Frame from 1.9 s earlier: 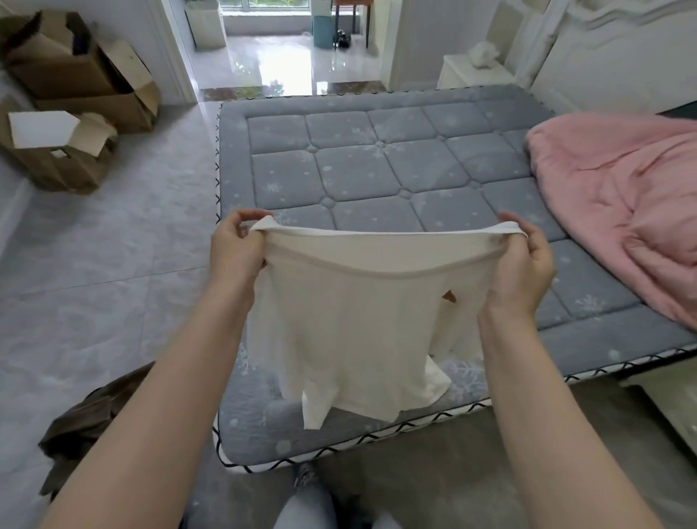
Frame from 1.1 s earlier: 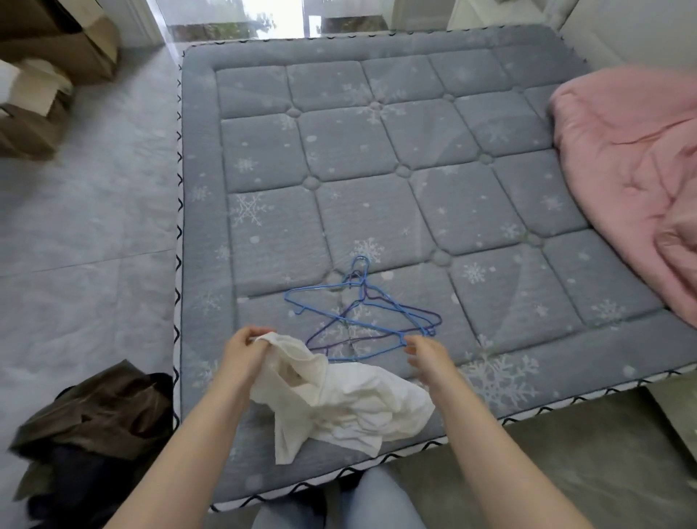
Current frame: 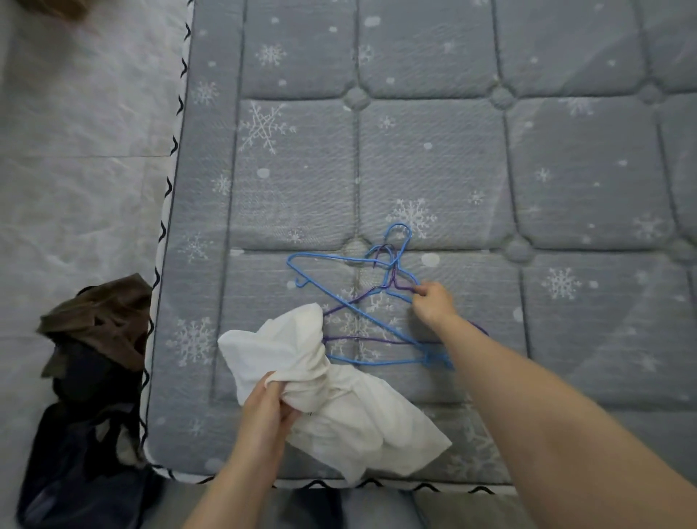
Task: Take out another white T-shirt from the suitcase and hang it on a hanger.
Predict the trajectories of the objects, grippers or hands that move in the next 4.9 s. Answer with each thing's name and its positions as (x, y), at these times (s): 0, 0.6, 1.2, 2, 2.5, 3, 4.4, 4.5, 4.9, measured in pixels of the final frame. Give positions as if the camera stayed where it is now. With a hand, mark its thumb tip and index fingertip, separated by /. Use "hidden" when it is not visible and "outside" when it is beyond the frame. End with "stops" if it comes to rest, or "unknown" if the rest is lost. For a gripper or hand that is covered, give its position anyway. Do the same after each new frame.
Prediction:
white T-shirt with bear print: (338, 398) (292, 458) (181, 517) outside outside outside outside outside outside
blue hanger: (370, 289) (345, 317) (122, 504) outside outside outside outside outside outside
left hand: (288, 375)/(297, 362) (164, 363)/(188, 372) outside outside outside unknown
right hand: (413, 296)/(409, 295) (363, 331)/(354, 324) (239, 448)/(199, 448) unknown

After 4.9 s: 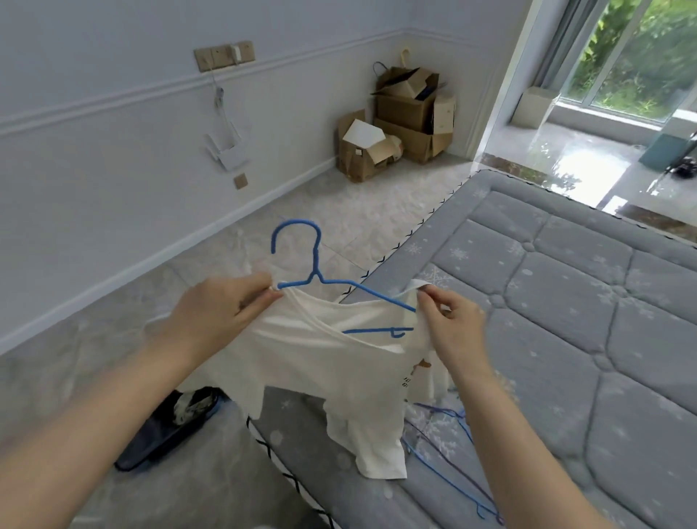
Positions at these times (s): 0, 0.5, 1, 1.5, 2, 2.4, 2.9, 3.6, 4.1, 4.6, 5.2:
white T-shirt with bear print: (332, 365) outside hidden hidden hidden hidden hidden hidden hidden hidden hidden
blue hanger: (316, 294) (64, 369) outside hidden hidden hidden hidden hidden hidden hidden hidden
left hand: (275, 291)/(259, 308) outside unknown
right hand: (421, 292)/(413, 286) (147, 346)/(103, 356) outside unknown

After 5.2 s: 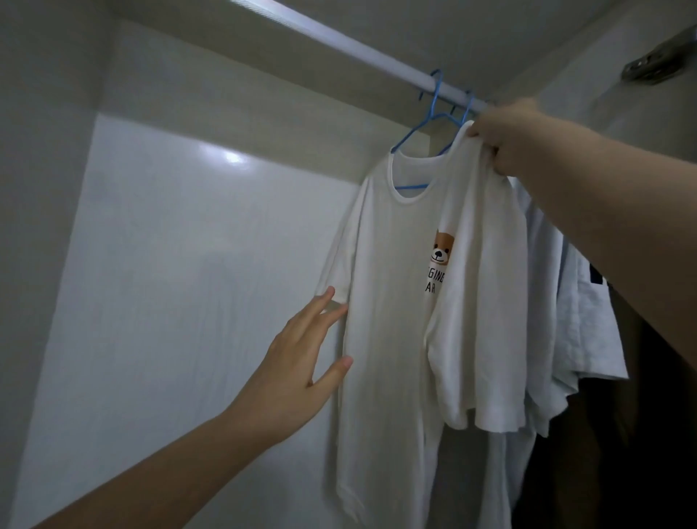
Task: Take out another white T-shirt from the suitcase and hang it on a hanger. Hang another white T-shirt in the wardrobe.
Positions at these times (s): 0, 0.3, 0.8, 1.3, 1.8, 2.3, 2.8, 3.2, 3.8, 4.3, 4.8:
white T-shirt with bear print: (419, 311) (428, 319) (431, 325) (418, 331) (405, 343) (419, 410) hidden hidden hidden hidden hidden
left hand: (351, 357)/(352, 304) (359, 371)/(364, 319) (384, 387)/(395, 339) (404, 431)/(414, 393) outside outside unknown
right hand: (470, 122)/(485, 121) (480, 134)/(497, 122) (497, 160)/(522, 135) (472, 274)/(486, 264) (462, 498)/(472, 491) outside unknown

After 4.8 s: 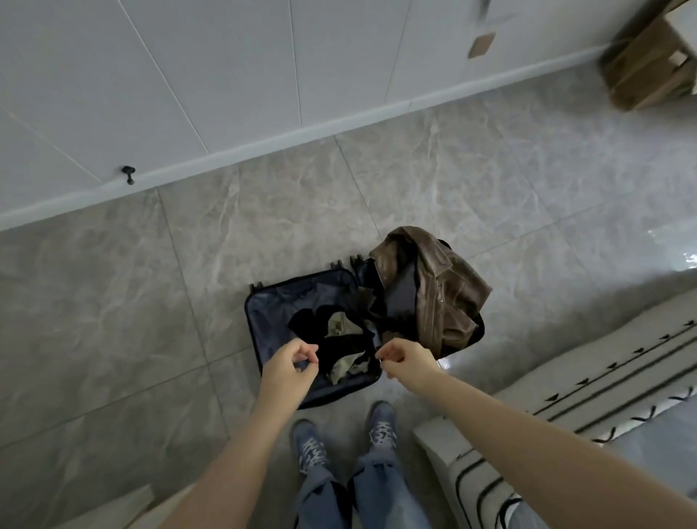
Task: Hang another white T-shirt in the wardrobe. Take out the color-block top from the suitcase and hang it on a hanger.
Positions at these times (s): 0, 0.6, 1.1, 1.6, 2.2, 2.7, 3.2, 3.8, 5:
black and khaki color-block top: (340, 345) (340, 345) (340, 345) (332, 347) (348, 346) (363, 349) (433, 374) outside outside
left hand: (313, 366)/(312, 367) (306, 371)/(307, 369) (305, 384)/(305, 377) (321, 339)/(331, 350) (337, 342)/(338, 351) (353, 334)/(354, 317) (393, 368)/(381, 319) outside unknown
right hand: (386, 363)/(378, 360) (358, 371)/(353, 357) (352, 357)/(348, 339) (322, 367)/(315, 364) (364, 311)/(377, 290) (413, 333)/(411, 341) (665, 427)/(650, 439) unknown

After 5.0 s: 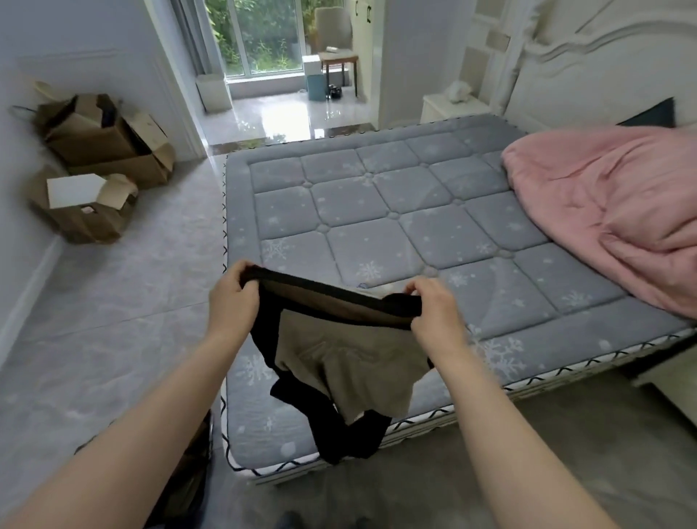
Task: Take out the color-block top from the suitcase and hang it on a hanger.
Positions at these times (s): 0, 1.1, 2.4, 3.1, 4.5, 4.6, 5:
black and khaki color-block top: (343, 360) (330, 344) (348, 351) (346, 350) (244, 279) (252, 271) (245, 273)
purple hanger: (381, 320) (381, 320) (382, 325) (362, 308) (290, 236) (286, 231) (275, 223)
left hand: (249, 287)/(265, 270) (299, 283)/(299, 284) (340, 334)/(340, 330) (294, 316)/(292, 318) (197, 196)/(197, 191) (206, 190)/(206, 182) (200, 176)/(203, 171)
right hand: (429, 317)/(406, 295) (380, 300)/(380, 305) (386, 312)/(384, 307) (361, 294)/(363, 299) (299, 210)/(291, 211) (292, 206)/(284, 206) (284, 197)/(272, 196)

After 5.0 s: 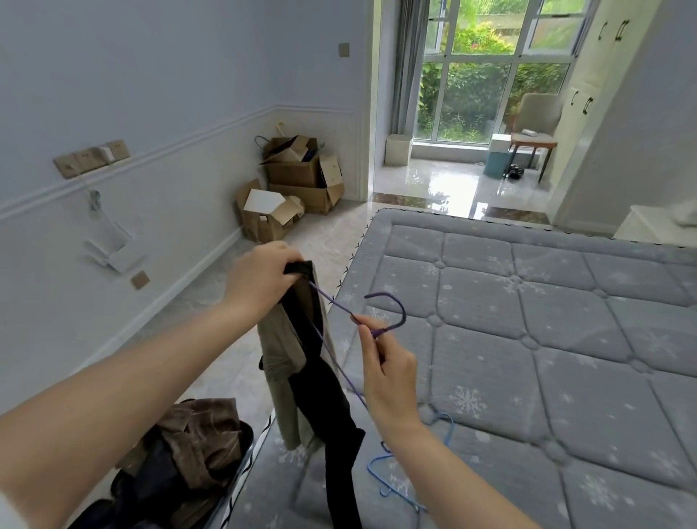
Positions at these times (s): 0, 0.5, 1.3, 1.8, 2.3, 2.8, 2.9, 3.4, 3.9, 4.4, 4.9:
black and khaki color-block top: (305, 371) (310, 362) (319, 358) (319, 376) (323, 367) (334, 369) (333, 373) (338, 389) (330, 376) (348, 364) (312, 380)
purple hanger: (354, 340) (355, 358) (387, 282) (413, 271) (355, 259) (331, 267) (330, 270) (370, 307) (355, 262) (385, 247) (346, 248)
left hand: (299, 267)/(305, 263) (325, 277)/(333, 271) (344, 265)/(321, 272) (357, 246)/(333, 255) (299, 244)/(277, 266) (279, 262)/(264, 283) (276, 265)/(255, 284) (318, 295)/(293, 308) (310, 258)/(296, 269) (298, 241)/(288, 248) (252, 248)/(252, 256)
right hand: (367, 329)/(355, 320) (356, 328)/(348, 336) (399, 305)/(414, 301) (365, 319)/(382, 313) (426, 316)/(430, 313) (446, 317)/(447, 311) (446, 319)/(447, 311) (418, 282)/(416, 287) (408, 270)/(392, 263) (442, 256)/(434, 258) (413, 275)/(402, 266)

